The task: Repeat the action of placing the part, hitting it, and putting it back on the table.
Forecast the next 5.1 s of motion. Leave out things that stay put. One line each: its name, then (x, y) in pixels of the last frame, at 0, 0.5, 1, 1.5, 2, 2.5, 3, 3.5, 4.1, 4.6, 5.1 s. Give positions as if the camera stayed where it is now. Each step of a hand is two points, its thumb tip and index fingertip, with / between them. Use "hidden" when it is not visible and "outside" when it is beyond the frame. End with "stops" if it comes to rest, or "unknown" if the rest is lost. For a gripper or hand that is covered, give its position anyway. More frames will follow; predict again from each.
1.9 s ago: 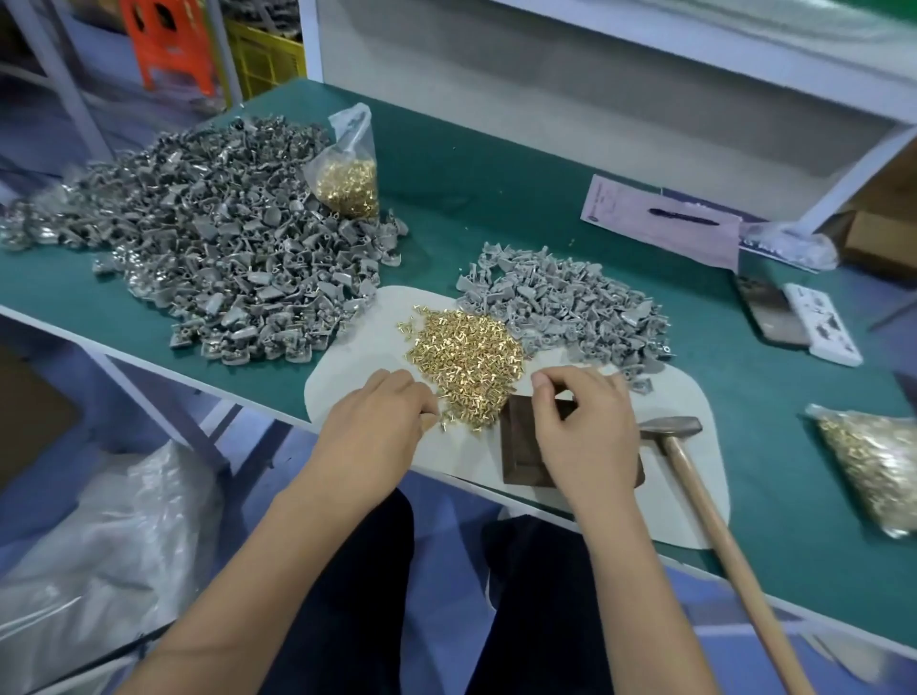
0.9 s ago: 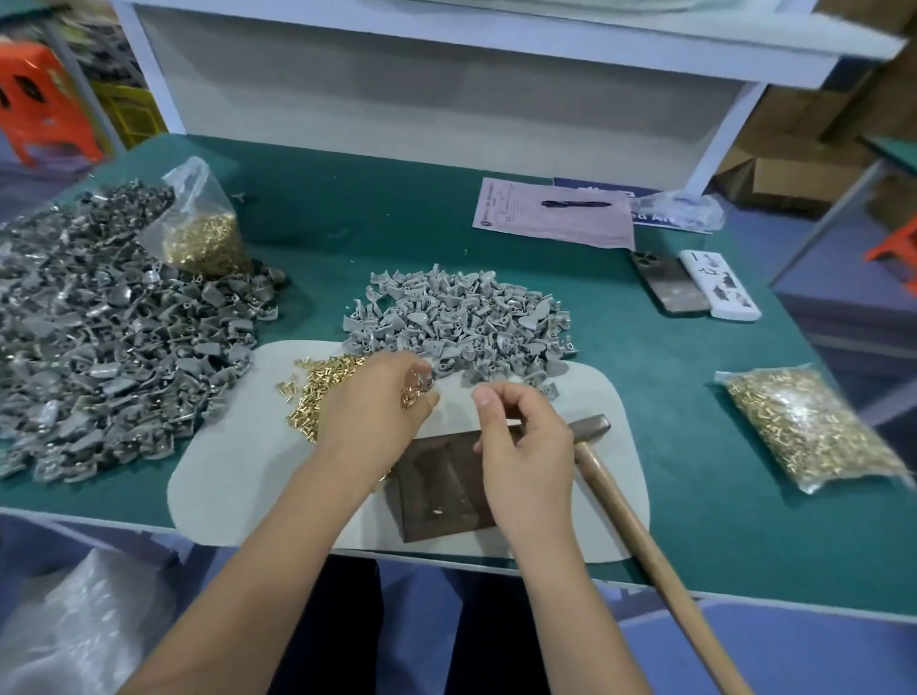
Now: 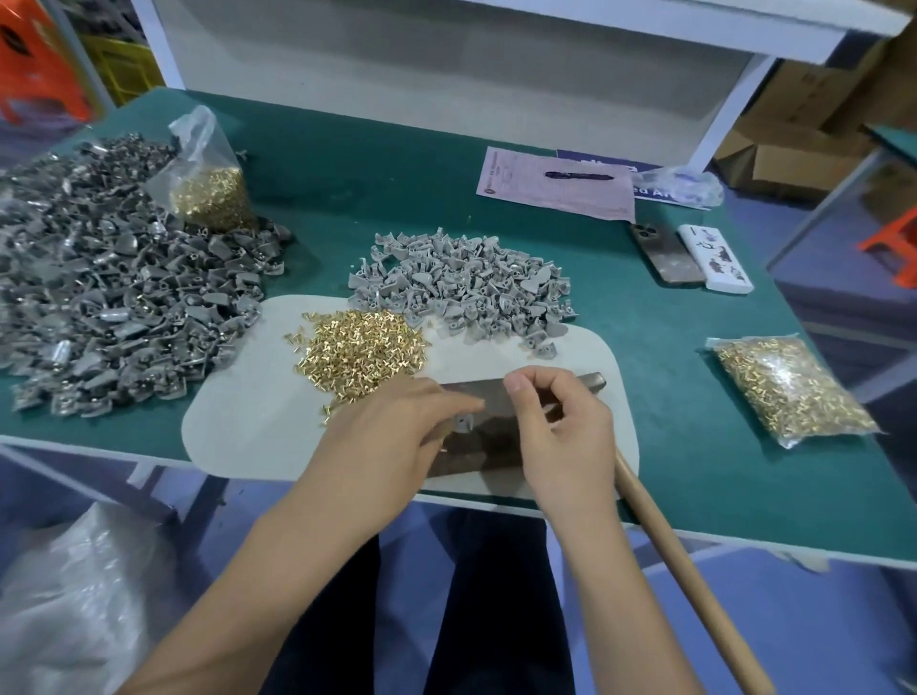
wooden-handled hammer: (653, 520) (653, 520) (653, 520) (653, 520) (653, 520) (618, 480) (634, 512) (626, 511) (703, 560) (171, 451) (171, 451)
small grey plastic part: (463, 423) (455, 426) (453, 426) (450, 424) (455, 425) (483, 426) (483, 418) (480, 420) (479, 422) (357, 400) (92, 386)
left hand: (444, 428)/(483, 397) (447, 424)/(451, 413) (453, 420)/(450, 407) (437, 418)/(446, 406) (449, 416)/(453, 407) (470, 420)/(473, 416) (472, 412)/(474, 407) (471, 411)/(472, 405) (470, 412)/(471, 402) (351, 413)/(356, 398) (81, 405)/(71, 379)
right hand: (515, 378)/(508, 382) (462, 418)/(463, 417) (460, 416)/(459, 422) (479, 441)/(475, 441) (471, 421)/(461, 427) (585, 434)/(608, 433) (558, 408)/(542, 405) (594, 406)/(579, 385) (635, 463)/(606, 404) (367, 409)/(362, 398) (114, 371)/(112, 377)

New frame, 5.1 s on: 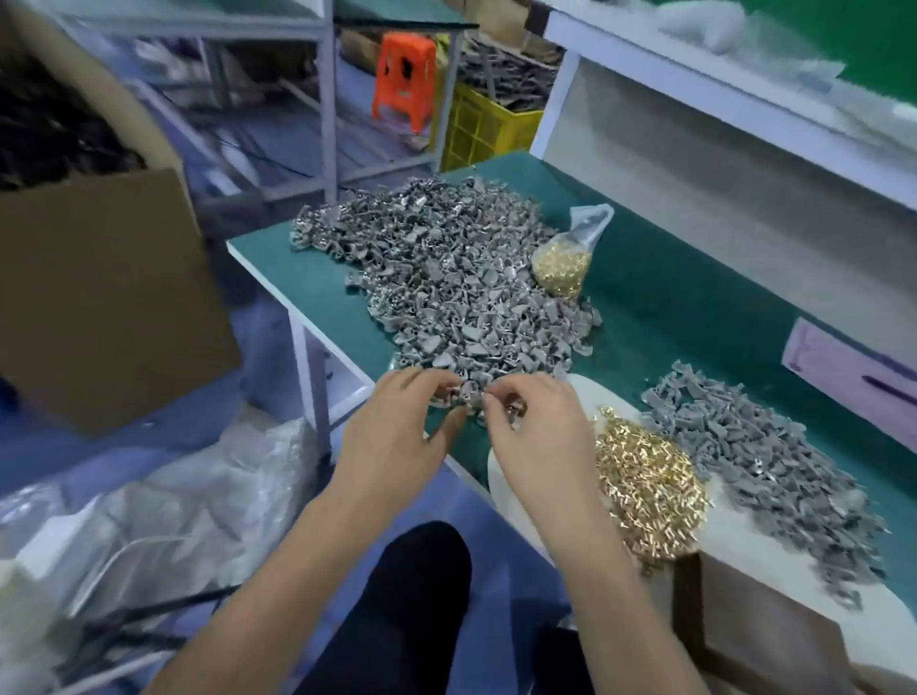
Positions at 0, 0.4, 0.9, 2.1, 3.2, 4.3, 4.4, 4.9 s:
left hand: (460, 407)/(461, 383) (445, 398)/(448, 376) (561, 459)/(566, 444) (747, 526)/(725, 555) (725, 449)/(719, 425) (704, 439)/(703, 439) (708, 455)/(706, 452) (705, 455)/(695, 456)
right hand: (491, 394)/(485, 397) (495, 364)/(490, 371) (641, 427)/(627, 430) (740, 552)/(755, 536) (780, 548)/(774, 548) (791, 547)/(774, 545) stops

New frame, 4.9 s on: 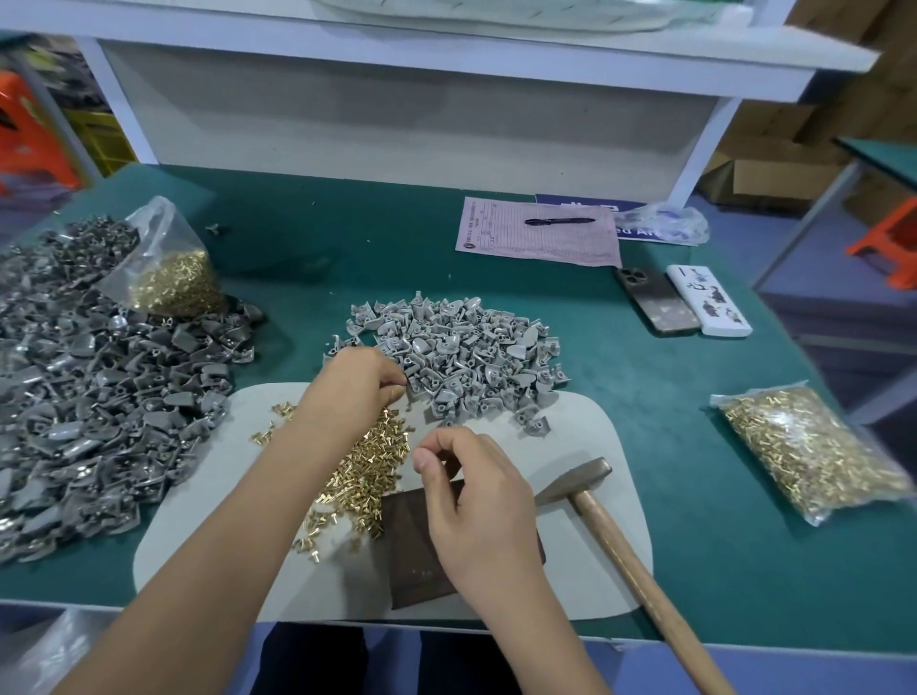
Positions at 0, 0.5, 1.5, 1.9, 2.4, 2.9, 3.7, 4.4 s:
small heap of light grey plastic parts: (458, 355) (458, 355) (458, 355) (468, 355) (486, 358) (504, 358) stops
left hand: (398, 384)/(394, 390) (345, 415)/(375, 414) (377, 424)/(386, 385) (414, 338)/(382, 283) (454, 324)/(431, 301) (481, 320)/(460, 307) (442, 435)/(437, 399) (432, 455)/(437, 443)
right hand: (423, 450)/(419, 456) (427, 451)/(423, 452) (425, 450)/(421, 456) (419, 450)/(416, 456) (424, 434)/(419, 442) (434, 440)/(429, 444) (464, 425)/(453, 438) (475, 445)/(474, 449)

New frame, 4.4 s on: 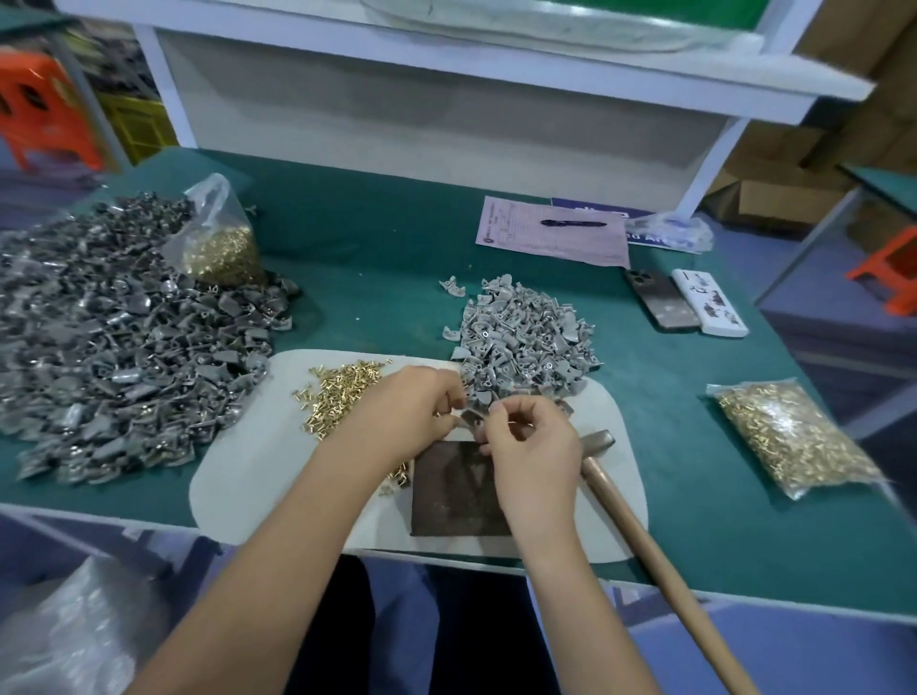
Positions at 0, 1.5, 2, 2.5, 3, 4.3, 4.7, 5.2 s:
wooden-handled hammer: (658, 566) (658, 566) (658, 566) (658, 566) (658, 566) (646, 564) (615, 555) (621, 551)
small grey plastic part: (471, 417) (476, 489) (472, 486) (469, 484) (479, 486) stops
left hand: (454, 418)/(460, 407) (475, 485)/(471, 472) (469, 486)/(467, 474) (468, 485)/(466, 473) (474, 484)/(466, 475) (475, 480)/(468, 473) stops
right hand: (496, 406)/(496, 409) (485, 480)/(496, 454) (475, 482)/(479, 472) (485, 483)/(487, 472) (513, 461)/(529, 452) (538, 474)/(531, 446) (547, 475)/(536, 444) (559, 470)/(547, 438)

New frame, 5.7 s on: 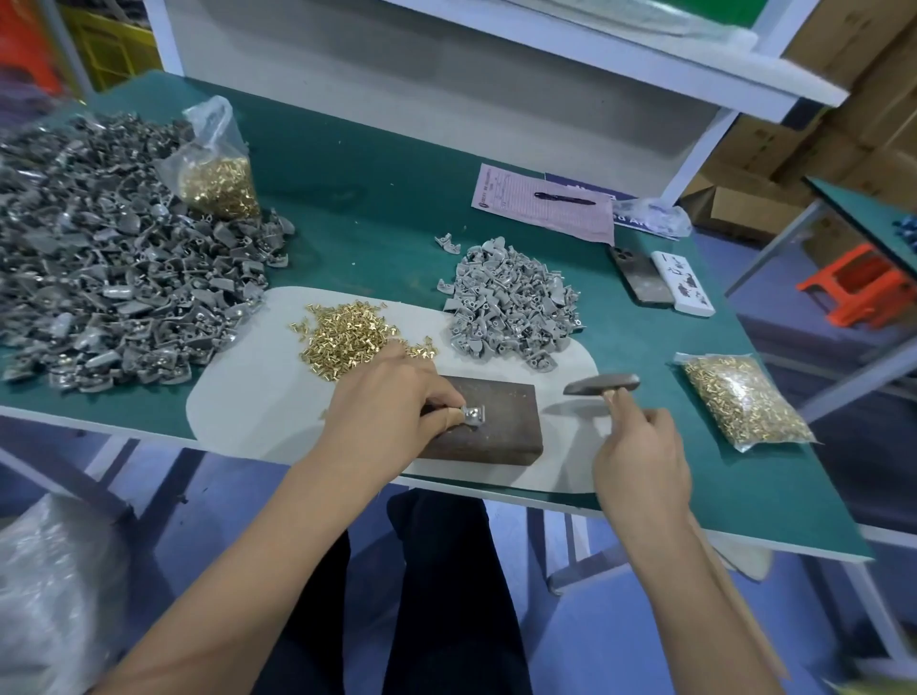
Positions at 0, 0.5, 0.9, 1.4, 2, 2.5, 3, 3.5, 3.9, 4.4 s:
wooden-handled hammer: (679, 509) (637, 490) stops
small grey plastic part: (473, 416) (459, 392) (296, 352) (148, 326) hidden hidden hidden hidden hidden hidden
left hand: (471, 408)/(465, 405) (445, 391)/(446, 385) (291, 358)/(292, 351) (132, 332)/(134, 321) (352, 422)/(361, 395) (365, 421)/(355, 399) (371, 395)/(376, 397) (379, 410)/(376, 405) (393, 403)/(392, 401) (433, 364)/(438, 362)
right hand: (625, 439)/(611, 402) (459, 403)/(457, 381) (314, 353)/(297, 348) (171, 313)/(159, 313) (394, 326)/(389, 334) (454, 370)/(451, 369) (463, 361)/(455, 360) (454, 366)/(448, 369) (454, 367)/(448, 370) (461, 362)/(452, 355)

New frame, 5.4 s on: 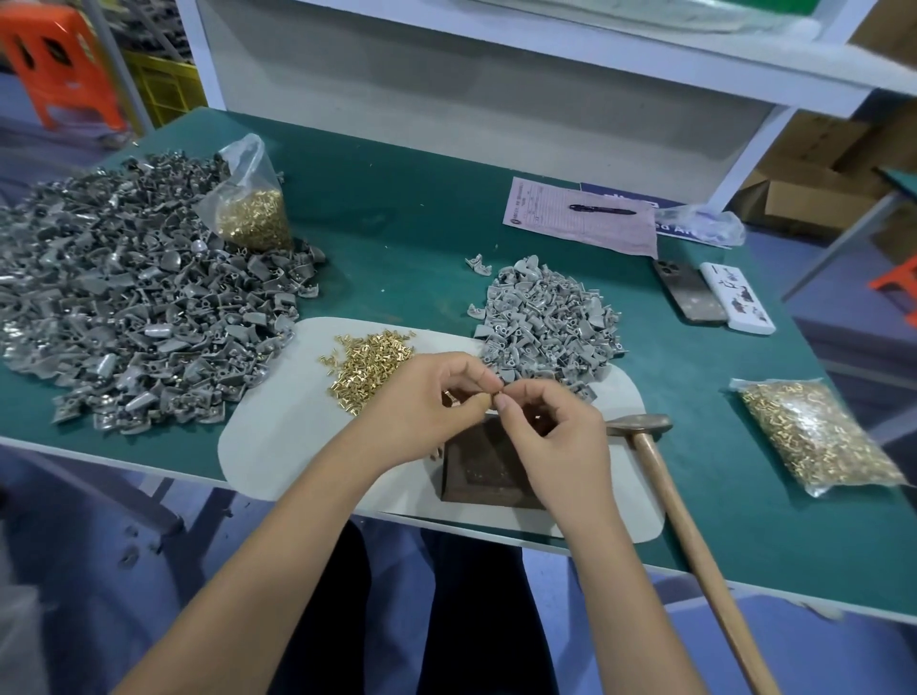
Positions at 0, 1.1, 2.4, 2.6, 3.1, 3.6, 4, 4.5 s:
wooden-handled hammer: (692, 542) (692, 542) (692, 542) (692, 542) (692, 542) (692, 542) (704, 557) (725, 507)
small grey plastic part: hidden (492, 362) (502, 455) (504, 453) (495, 452) stops
left hand: (487, 400)/(497, 390) (496, 366)/(496, 356) (495, 457)/(507, 444) (493, 453)/(499, 444) (491, 452)/(494, 447) (486, 450)/(497, 444) (488, 446)/(495, 448) (488, 444)/(491, 439)
right hand: (502, 402)/(500, 395) (534, 400)/(539, 405) (534, 447)/(531, 446) (520, 451)/(514, 452) (503, 449)/(494, 452) (505, 448)/(492, 454) (594, 433)/(586, 420) (654, 428)/(638, 442)

